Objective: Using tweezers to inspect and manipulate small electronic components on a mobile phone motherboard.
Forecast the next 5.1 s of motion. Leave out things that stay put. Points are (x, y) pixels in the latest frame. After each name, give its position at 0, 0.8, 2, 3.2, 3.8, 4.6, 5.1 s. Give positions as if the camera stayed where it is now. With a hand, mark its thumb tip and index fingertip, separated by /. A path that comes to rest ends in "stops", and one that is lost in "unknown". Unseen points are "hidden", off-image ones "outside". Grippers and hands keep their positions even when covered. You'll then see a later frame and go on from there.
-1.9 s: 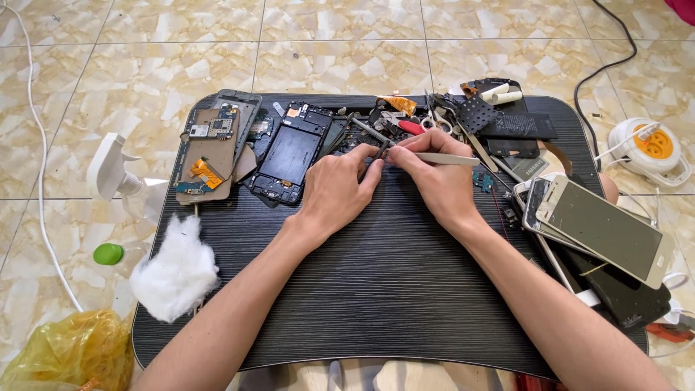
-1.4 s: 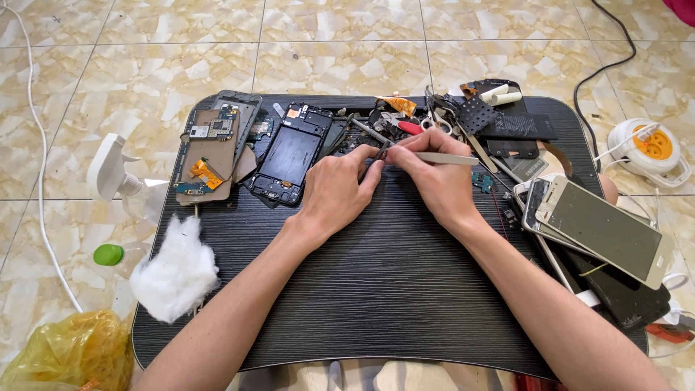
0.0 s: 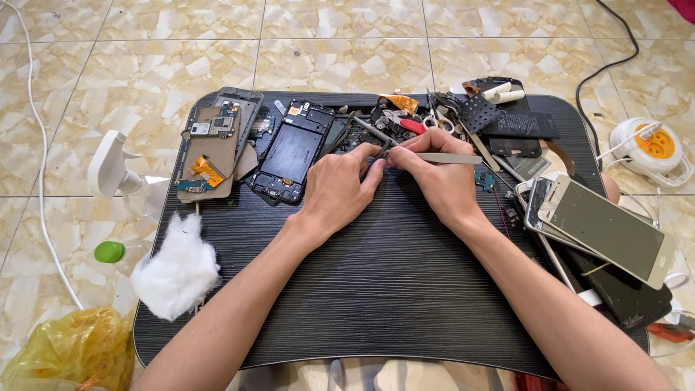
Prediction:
left hand: (376, 164)/(377, 154) (375, 164)/(377, 155) (374, 157)/(375, 150) (376, 158)/(376, 152) (376, 160)/(376, 151) (375, 161)/(375, 152) (382, 166)/(374, 175)
right hand: (391, 152)/(399, 156) (393, 151)/(400, 159) (390, 151)/(394, 143) (395, 148)/(397, 145) (393, 153)/(396, 147) (394, 150)/(396, 146) (404, 146)/(407, 144)

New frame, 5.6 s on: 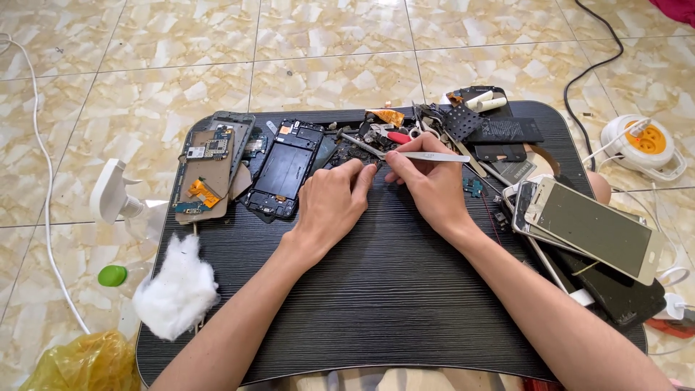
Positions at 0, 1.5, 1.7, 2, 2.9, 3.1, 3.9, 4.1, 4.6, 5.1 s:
metal tweezers: (421, 155) (416, 163) (414, 167) (419, 161) (416, 166) stops
left hand: (371, 166)/(361, 190) (367, 169)/(365, 183) (366, 168)/(363, 179) (372, 173)/(366, 170) (369, 173)/(367, 169) (369, 173)/(368, 170) (369, 172)/(368, 169) stops
right hand: (388, 154)/(393, 154) (390, 167)/(394, 164) (387, 169)/(393, 168) (393, 161)/(399, 161) (386, 167)/(394, 166) stops

